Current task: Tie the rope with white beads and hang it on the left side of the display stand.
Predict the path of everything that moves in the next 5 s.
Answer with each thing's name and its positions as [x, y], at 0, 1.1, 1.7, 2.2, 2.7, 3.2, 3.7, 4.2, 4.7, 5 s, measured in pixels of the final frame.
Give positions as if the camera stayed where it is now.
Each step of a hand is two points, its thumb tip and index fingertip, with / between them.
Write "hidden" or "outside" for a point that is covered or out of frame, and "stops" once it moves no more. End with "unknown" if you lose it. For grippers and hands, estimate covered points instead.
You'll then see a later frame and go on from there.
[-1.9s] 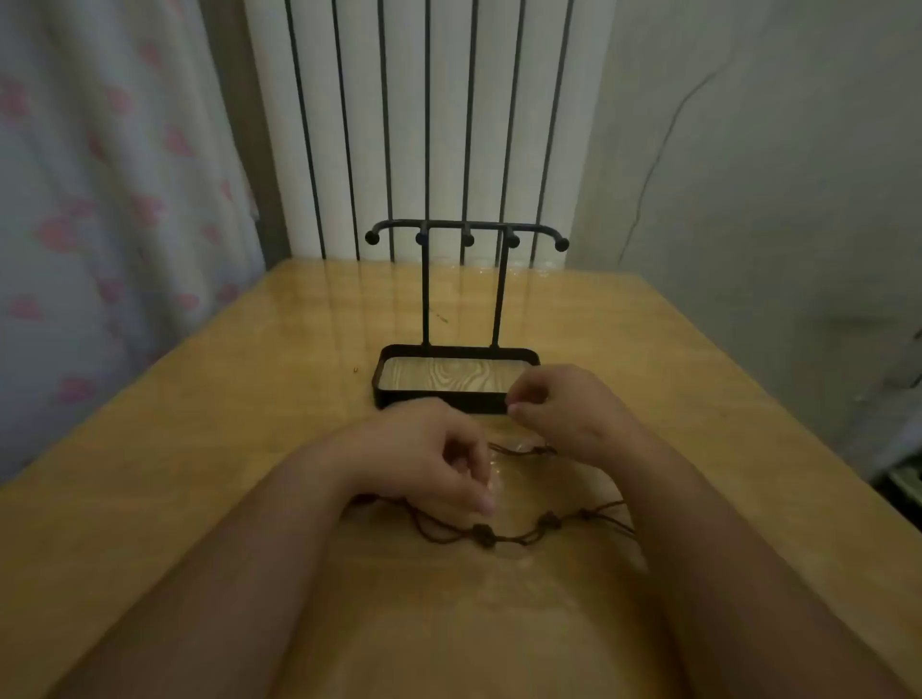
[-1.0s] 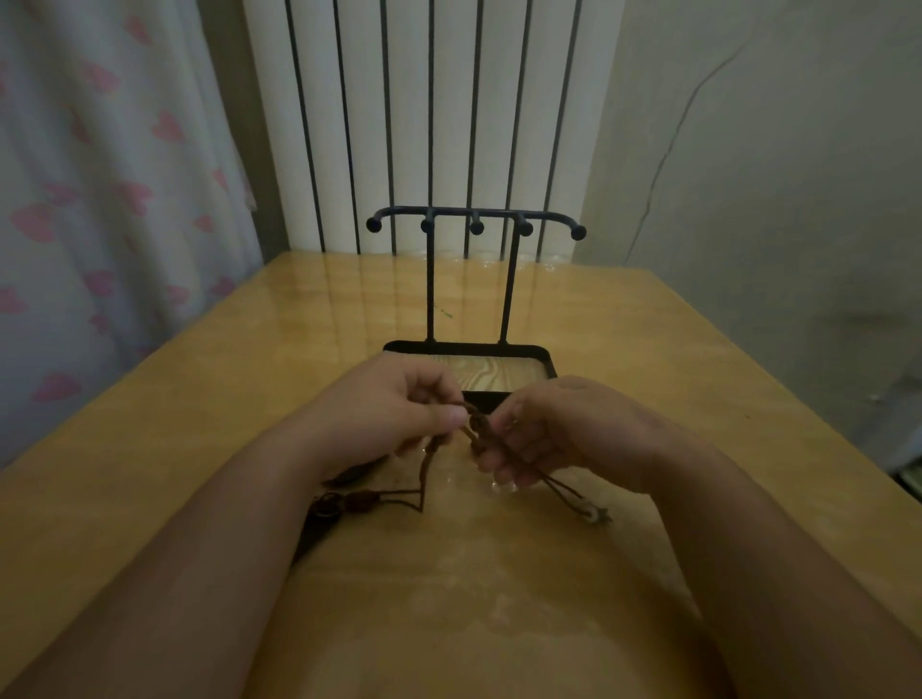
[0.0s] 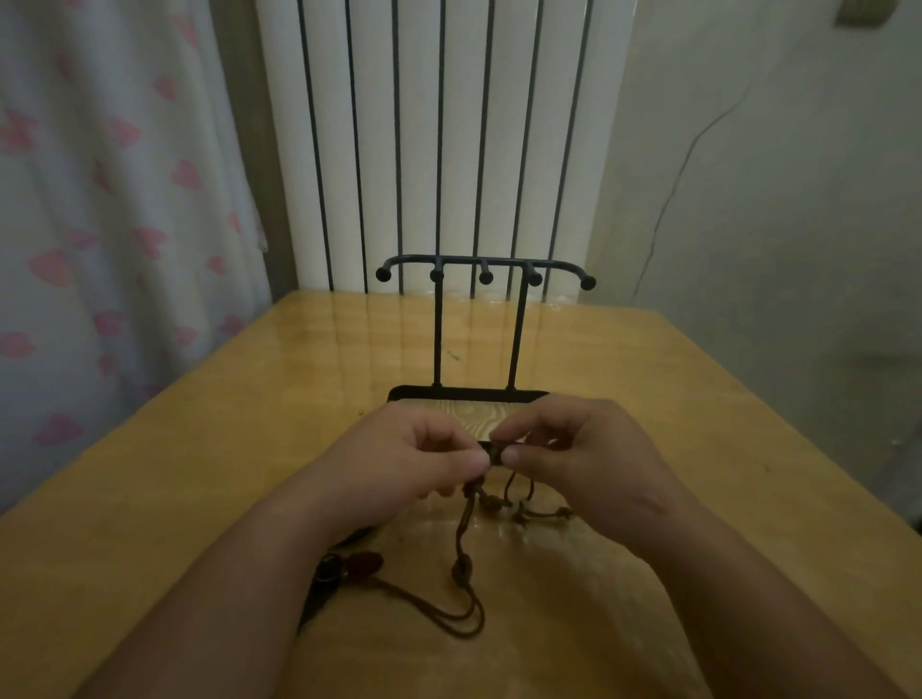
brown cord with white beads and dark pendant: [467, 519] [456, 505] [465, 502] [470, 502] [477, 501] [473, 503] [475, 508] [483, 516] [475, 508] [475, 511]
left hand: [491, 454]/[496, 466] [466, 434]/[473, 411] [457, 423]/[473, 425] [486, 440]/[482, 427] [469, 427]/[478, 417] [483, 423]/[491, 411] [483, 425]/[487, 424] [481, 437]/[490, 438] stops
right hand: [499, 446]/[490, 438] [497, 450]/[493, 430] [491, 427]/[490, 418] [522, 421]/[497, 401] [485, 437]/[496, 395] [499, 417]/[502, 407] [498, 427]/[520, 416] [491, 428]/[503, 418] [484, 436]/[471, 434] [483, 440]/[471, 445]

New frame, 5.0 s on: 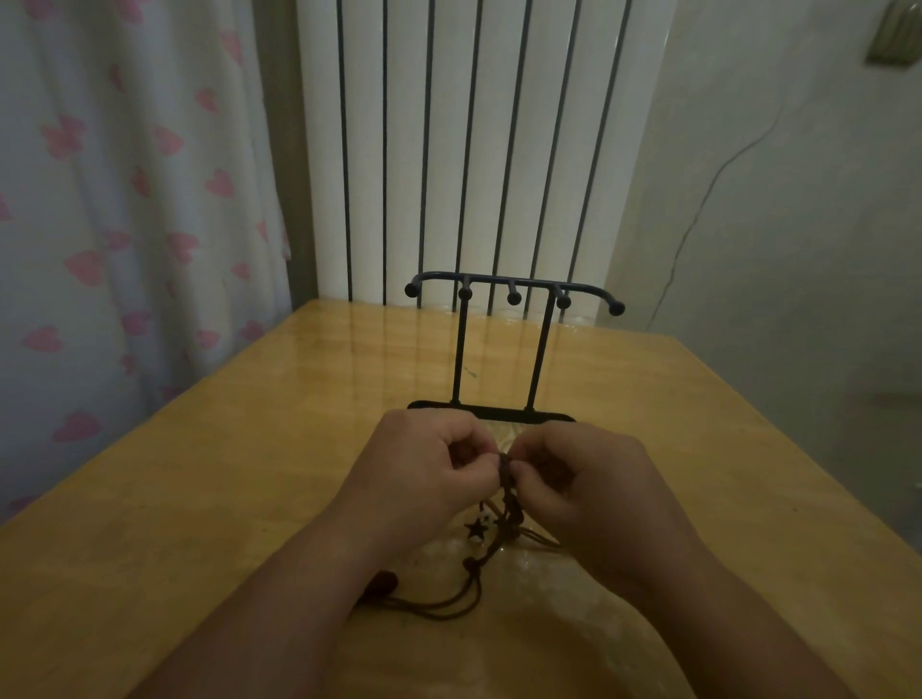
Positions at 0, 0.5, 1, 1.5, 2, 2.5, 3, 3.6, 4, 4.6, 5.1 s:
brown cord with white beads and dark pendant: [498, 538] [474, 538] [476, 536] [464, 524] [485, 525] [484, 528] [483, 528] [478, 528] stops
left hand: [501, 456]/[510, 465] [504, 466]/[512, 477] [503, 463]/[512, 474] [496, 455]/[501, 463] [494, 446]/[503, 453] [494, 452]/[498, 461] [493, 449]/[495, 463] [482, 431]/[493, 448] [490, 443]/[497, 454] [483, 429]/[496, 449] [488, 417]/[501, 436]
right hand: [508, 464]/[496, 467] [499, 465]/[513, 471] [499, 471]/[515, 475] [497, 464]/[495, 464] [509, 452]/[511, 458] [503, 462]/[501, 469] [501, 457]/[495, 465] [505, 440]/[499, 451] [500, 460]/[500, 456] [503, 447]/[500, 439] [525, 433]/[511, 442]

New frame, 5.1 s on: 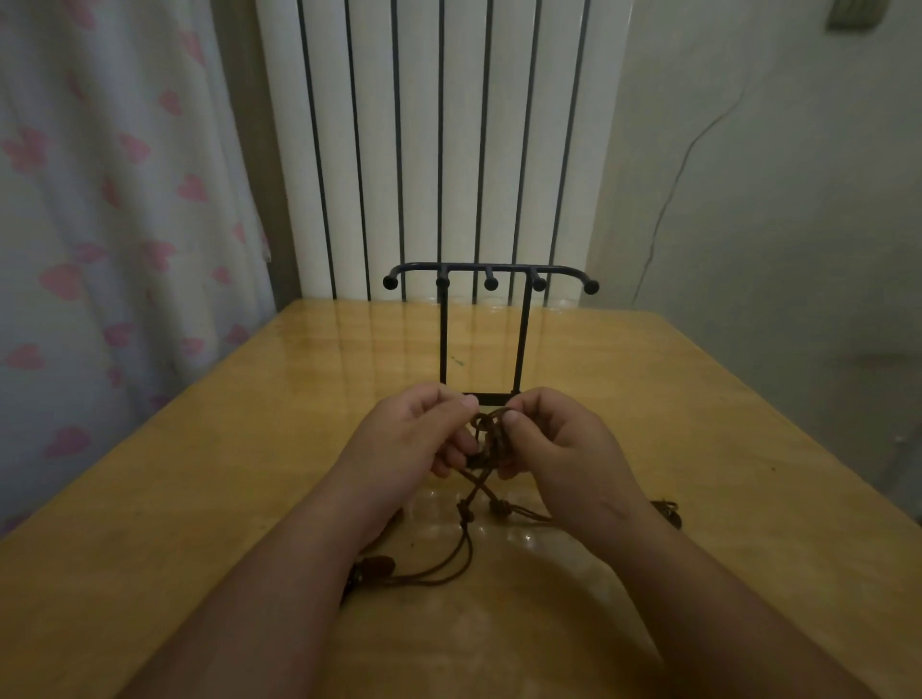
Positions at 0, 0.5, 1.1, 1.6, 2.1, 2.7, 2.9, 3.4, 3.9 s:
brown cord with white beads and dark pendant: [467, 504] [455, 495] [454, 494] [456, 492] [439, 495] [449, 497] stops
left hand: [471, 400]/[485, 417] [462, 399]/[477, 412] [458, 401]/[470, 416] [471, 420]/[472, 406] [460, 413]/[474, 394] [464, 416]/[468, 370] [454, 424]/[463, 368] [463, 420]/[459, 349] [475, 419]/[472, 347]
right hand: [508, 413]/[495, 423] [499, 422]/[493, 424] [501, 409]/[495, 420] [512, 426]/[491, 414] [474, 442]/[477, 446] [478, 432]/[486, 434] [483, 450]/[488, 437] [488, 426]/[489, 427] [480, 424]/[478, 443]

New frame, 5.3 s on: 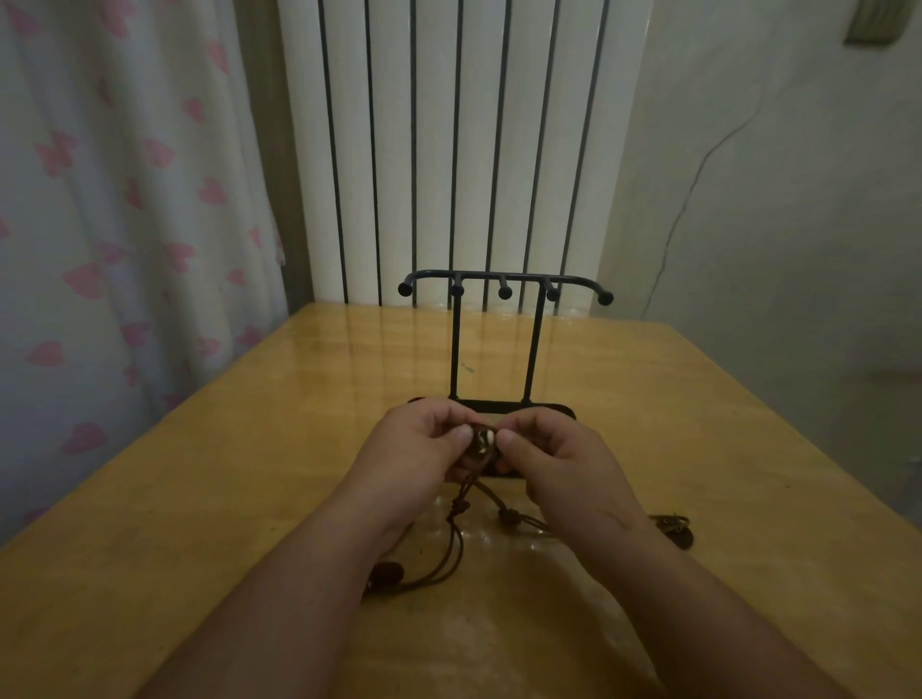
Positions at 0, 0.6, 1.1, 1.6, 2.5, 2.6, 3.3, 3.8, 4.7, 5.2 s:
brown cord with white beads and dark pendant: [460, 504] [481, 504] [468, 499] [455, 484] [462, 492] [464, 492] [456, 490] [474, 493] [521, 503] [516, 505]
left hand: [467, 426]/[493, 425] [468, 437]/[500, 419] [466, 425]/[496, 412] [455, 404]/[482, 395] [474, 407]/[495, 399] [477, 407]/[495, 398] [459, 398]/[479, 399] [480, 410]/[493, 407] [462, 397]/[477, 388] [506, 422]/[506, 433]
right hand: [501, 428]/[487, 429] [505, 420]/[493, 422] [536, 428]/[532, 395] [556, 394]/[542, 390] [541, 435]/[540, 394] [543, 434]/[530, 411] [530, 424]/[524, 421] [497, 425]/[497, 433] [532, 430]/[515, 420] [516, 421]/[497, 406]

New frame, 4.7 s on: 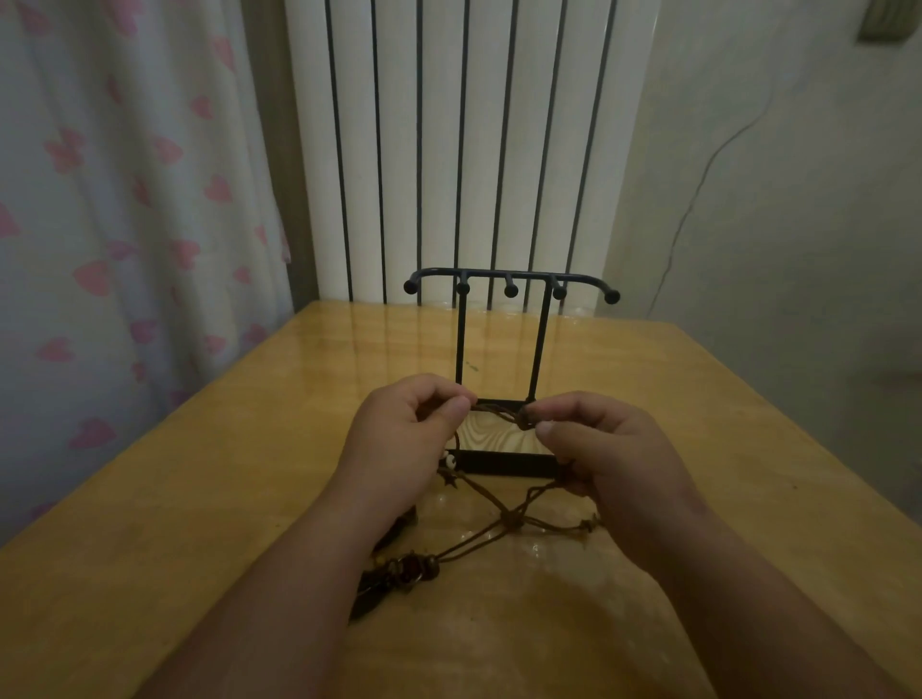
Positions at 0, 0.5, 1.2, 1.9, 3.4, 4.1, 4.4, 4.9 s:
brown cord with white beads and dark pendant: [526, 502] [521, 503] [515, 500] [511, 501] [501, 487] [485, 484] [497, 493] [500, 485]
left hand: [467, 395]/[482, 386] [511, 420]/[511, 430] [500, 427]/[502, 448] [495, 422]/[500, 445] [469, 427]/[484, 431] [471, 402]/[472, 395] [488, 414]/[501, 426] [477, 422]/[492, 437]
right hand: [538, 428]/[521, 418] [522, 419]/[502, 404] [512, 424]/[494, 423] [511, 434]/[506, 430] [536, 451]/[522, 429] [532, 438]/[521, 445] [531, 419]/[517, 443] [577, 399]/[560, 415]

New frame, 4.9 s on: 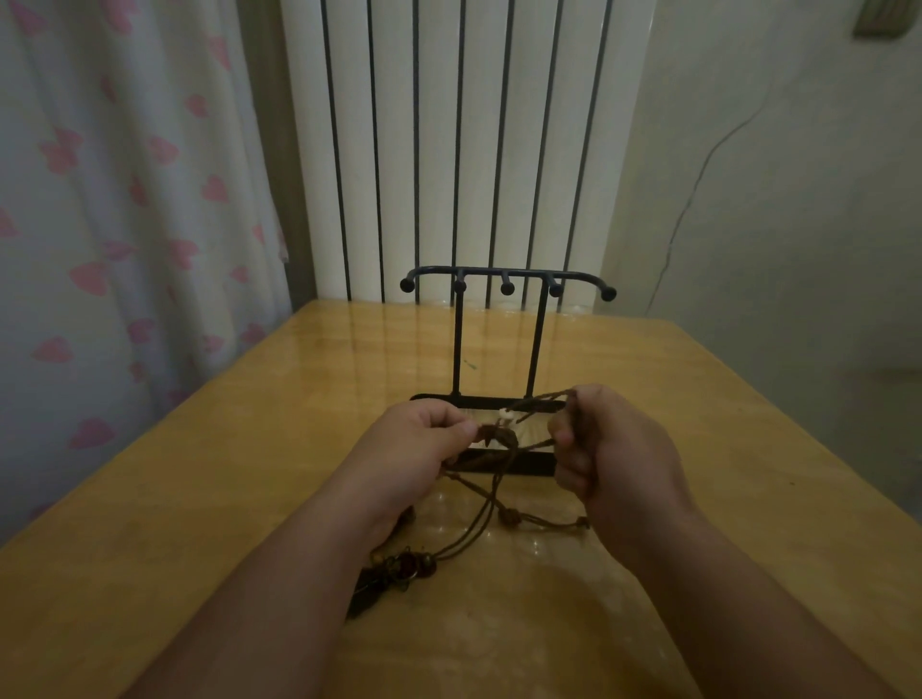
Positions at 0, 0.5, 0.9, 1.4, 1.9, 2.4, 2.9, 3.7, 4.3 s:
brown cord with white beads and dark pendant: [497, 483] [499, 450] [473, 458] [480, 481] [471, 492] [476, 496] [496, 495] [495, 502] [500, 503]
left hand: [474, 420]/[489, 434] [468, 433]/[494, 395] [439, 411]/[471, 404] [459, 438]/[488, 435] [457, 436]/[493, 431] [497, 450]/[512, 466] [493, 464]/[506, 438] [500, 448]/[485, 431] [488, 441]/[497, 429]
right hand: [574, 396]/[557, 412] [608, 380]/[579, 389] [593, 390]/[573, 401] [576, 397]/[554, 412] [560, 390]/[537, 407] [573, 386]/[547, 400] [581, 382]/[559, 395] [510, 435]/[504, 438] [511, 429]/[504, 436]

